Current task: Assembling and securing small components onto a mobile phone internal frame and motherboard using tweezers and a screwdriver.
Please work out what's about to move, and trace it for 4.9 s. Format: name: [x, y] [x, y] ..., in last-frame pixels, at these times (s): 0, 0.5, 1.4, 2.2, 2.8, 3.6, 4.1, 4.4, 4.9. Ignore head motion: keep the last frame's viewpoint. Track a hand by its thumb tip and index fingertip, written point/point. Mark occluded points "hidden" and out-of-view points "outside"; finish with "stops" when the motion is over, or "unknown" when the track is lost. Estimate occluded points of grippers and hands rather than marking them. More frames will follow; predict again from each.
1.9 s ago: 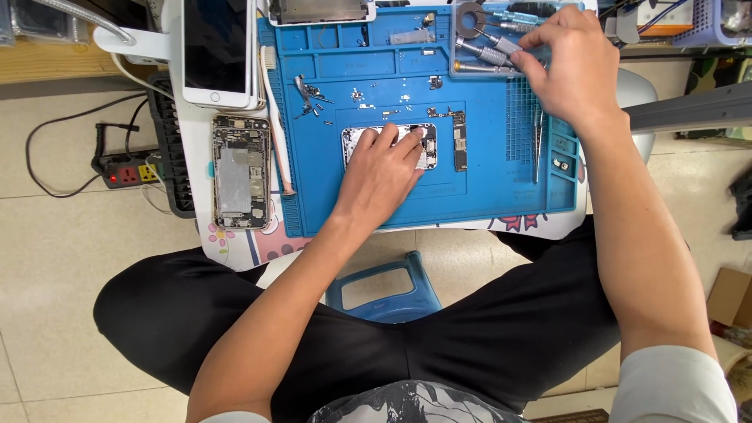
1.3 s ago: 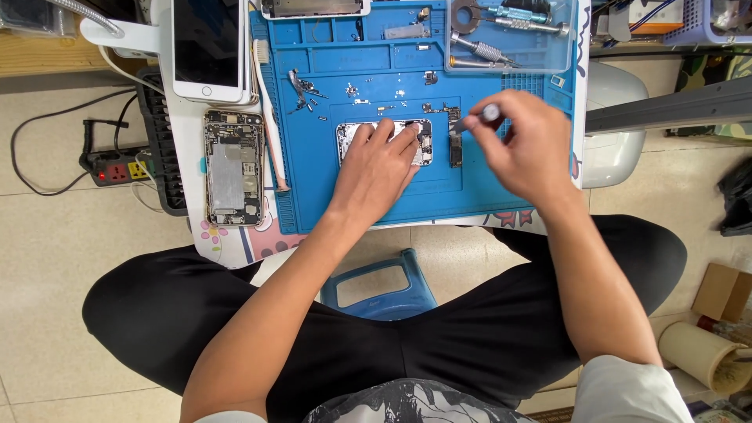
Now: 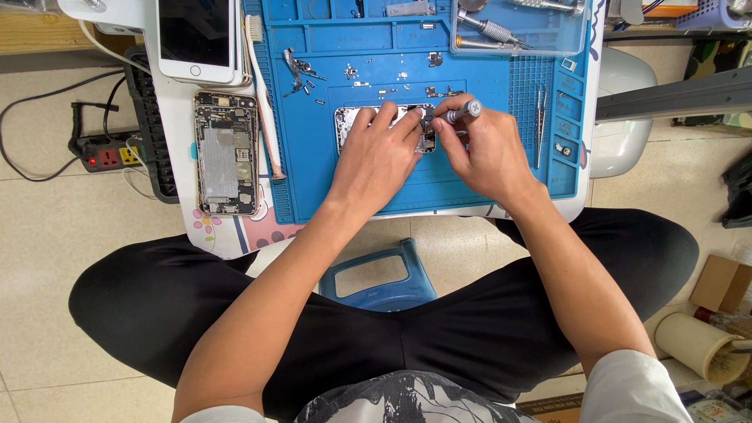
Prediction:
silver precision screwdriver: [457, 114] [446, 120] hidden hidden hidden hidden [460, 112] [557, 70] [571, 73]
left hand: [419, 149]/[418, 131] [419, 150]/[417, 133] [419, 147]/[410, 131] [419, 151]/[411, 130] [418, 152]/[414, 125] [416, 154]/[415, 124] [417, 154]/[416, 127] [418, 154]/[421, 125] [430, 152]/[428, 107]
right hand: [439, 121]/[441, 114] [429, 124]/[430, 117] [433, 102]/[427, 105] [418, 100]/[427, 106] [426, 107]/[424, 95] [423, 102]/[426, 103] [442, 111]/[450, 91] [536, 60]/[565, 39] [571, 54]/[561, 67]

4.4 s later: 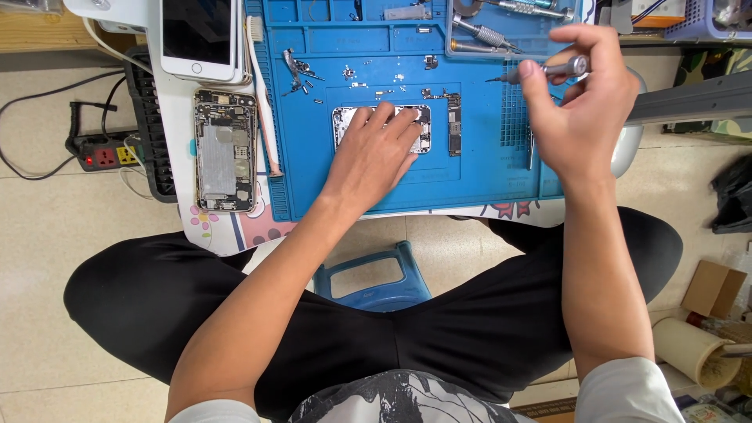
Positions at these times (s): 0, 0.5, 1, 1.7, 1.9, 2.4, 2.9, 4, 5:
silver precision screwdriver: [546, 72] [560, 75] [559, 22] [510, 24] [510, 24] [507, 29] stops
curved metal tweezers: [530, 141] [530, 141] [530, 141] [530, 141] [530, 141] [530, 141] [540, 127] [522, 88] [507, 83]
left hand: [414, 154]/[416, 126] [425, 153]/[423, 109] [423, 155]/[426, 116] [409, 163]/[407, 132] [407, 167]/[404, 130] [368, 121]/[365, 120] [399, 154]/[395, 115] [395, 155]/[392, 127] [395, 155]/[392, 127]
right hand: [527, 63]/[553, 42] [560, 57]/[550, 69] [559, 22]/[563, 9] [513, 28]/[518, 15] [518, 27]/[520, 17] [532, 120]/[549, 116] [540, 133]/[533, 117] [501, 78]/[489, 102] [491, 77]/[480, 102]

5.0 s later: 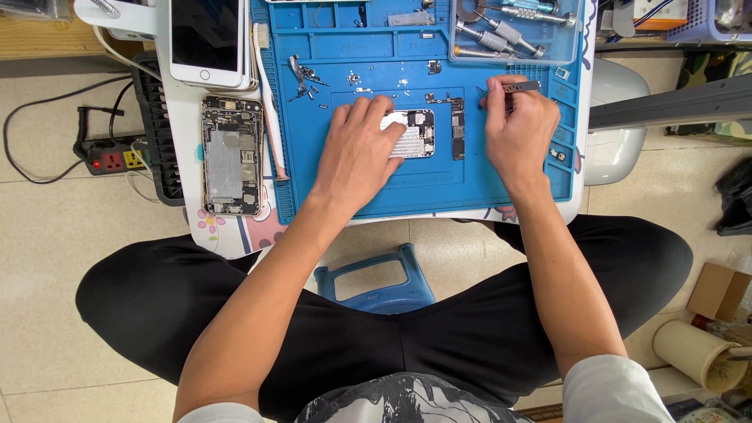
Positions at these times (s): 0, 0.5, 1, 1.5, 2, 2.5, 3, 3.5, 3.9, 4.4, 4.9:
curved metal tweezers: [511, 88] [506, 110] [498, 115] [512, 151] [502, 156] [500, 157] [499, 158] [486, 124] [459, 122] [453, 122] [453, 122]
left hand: [400, 159]/[397, 131] [425, 129]/[432, 116] [425, 135]/[428, 141] [425, 129]/[434, 126] [425, 131]/[432, 130] [425, 130]/[432, 129] [425, 131]/[432, 131] [404, 149]/[403, 138] [406, 163]/[406, 141] [417, 166]/[410, 136] [416, 165]/[411, 134]
right hand: [495, 82]/[484, 106] [482, 105]/[465, 120] [474, 116]/[457, 130] [461, 139]/[464, 135] [455, 144]/[451, 144] [455, 145]/[449, 144] [454, 144]/[448, 145] [450, 124]/[442, 121] [435, 121]/[428, 122] stops

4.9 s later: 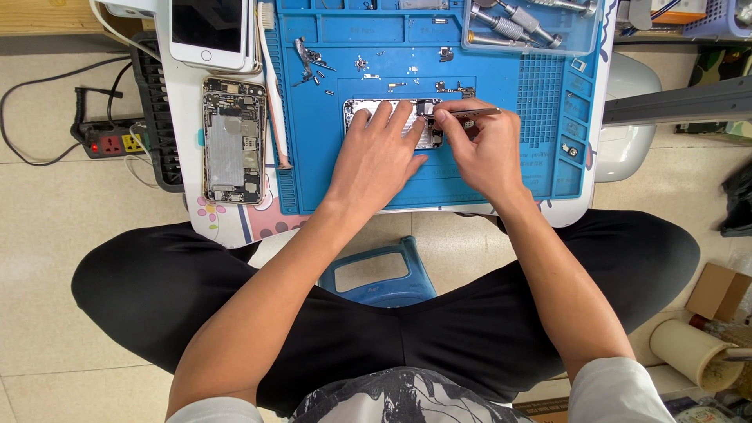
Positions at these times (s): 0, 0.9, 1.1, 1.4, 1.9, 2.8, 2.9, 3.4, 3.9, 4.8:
silver precision screwdriver: [528, 22] [528, 22] [528, 22] [528, 22] [528, 22] [528, 22] [528, 22] [528, 22] [524, 19] [502, 72]
curved metal tweezers: [465, 113] [466, 114] [465, 113] [464, 110] [475, 107] [521, 111] [511, 112] [505, 123] stops
right hand: [441, 110]/[434, 111] [440, 110]/[434, 111] [441, 110]/[434, 111] [441, 109]/[435, 111] [445, 106]/[439, 107] [505, 114]/[513, 93] [501, 112]/[504, 98] [499, 103]/[503, 96] [540, 17]/[543, 7] [491, 72]/[495, 71]

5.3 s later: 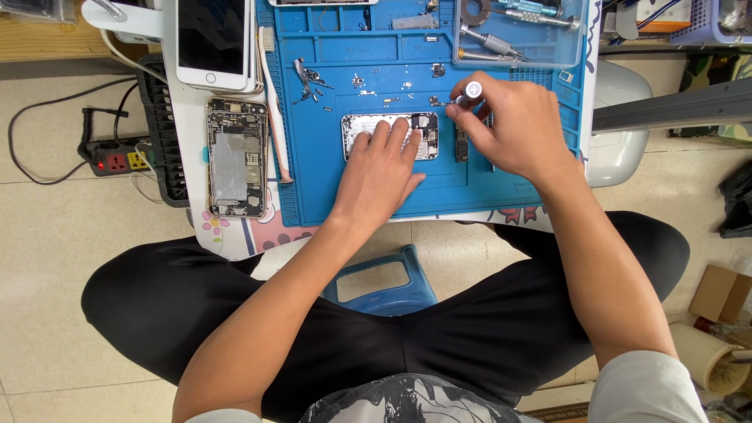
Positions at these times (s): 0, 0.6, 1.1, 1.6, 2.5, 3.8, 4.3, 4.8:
silver precision screwdriver: [466, 96] [448, 102] [441, 108] [437, 113] hidden hidden hidden hidden
left hand: [422, 175]/[414, 128] [423, 174]/[411, 135] [419, 175]/[411, 141] [422, 174]/[407, 138] [423, 174]/[409, 134] [422, 175]/[410, 133] [406, 138]/[409, 126] [394, 124]/[399, 136]
right hand: [452, 107]/[459, 102] [434, 113]/[436, 104] [430, 118]/[431, 106] [420, 119]/[428, 112] [432, 105]/[419, 99] [426, 100]/[422, 99] [422, 101]/[423, 89] [429, 105]/[429, 89]

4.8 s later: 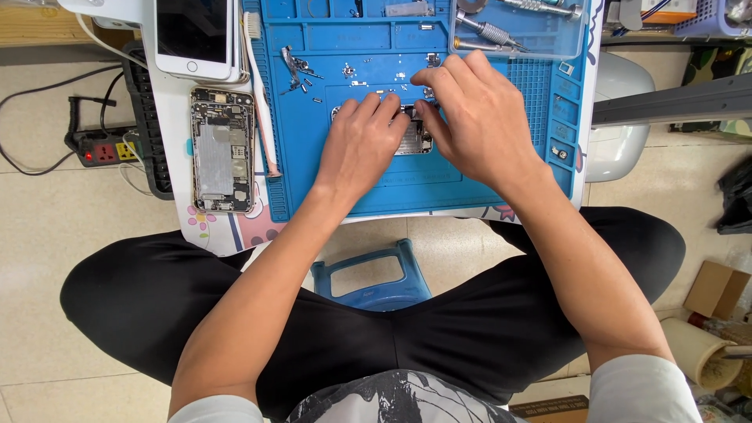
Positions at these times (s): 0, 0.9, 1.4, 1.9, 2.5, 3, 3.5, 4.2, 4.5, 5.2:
silver precision screwdriver: hidden [557, 21] [526, 12] [512, 21] [516, 25] stops
curved metal tweezers: hidden [485, 123] [485, 123] [485, 123] [486, 124] [518, 109] [559, 87] [552, 83] [543, 84] [502, 105]
left hand: [386, 116]/[391, 130] [408, 127]/[412, 91] [403, 122]/[411, 108] [394, 130]/[412, 117] [404, 125]/[417, 121] [394, 138]/[426, 113] [406, 140]/[427, 123] [400, 142]/[412, 120] [400, 143]/[412, 121] [421, 131]/[424, 120]
right hand: [421, 97]/[421, 80] [544, 23]/[560, 16] [521, 11]/outside [516, 23]/[517, 11] [490, 108]/[499, 115] [539, 80]/[537, 99] [554, 80]/[546, 63] [522, 76]/[519, 79] [516, 73]/[512, 79] [461, 107]/[459, 117]

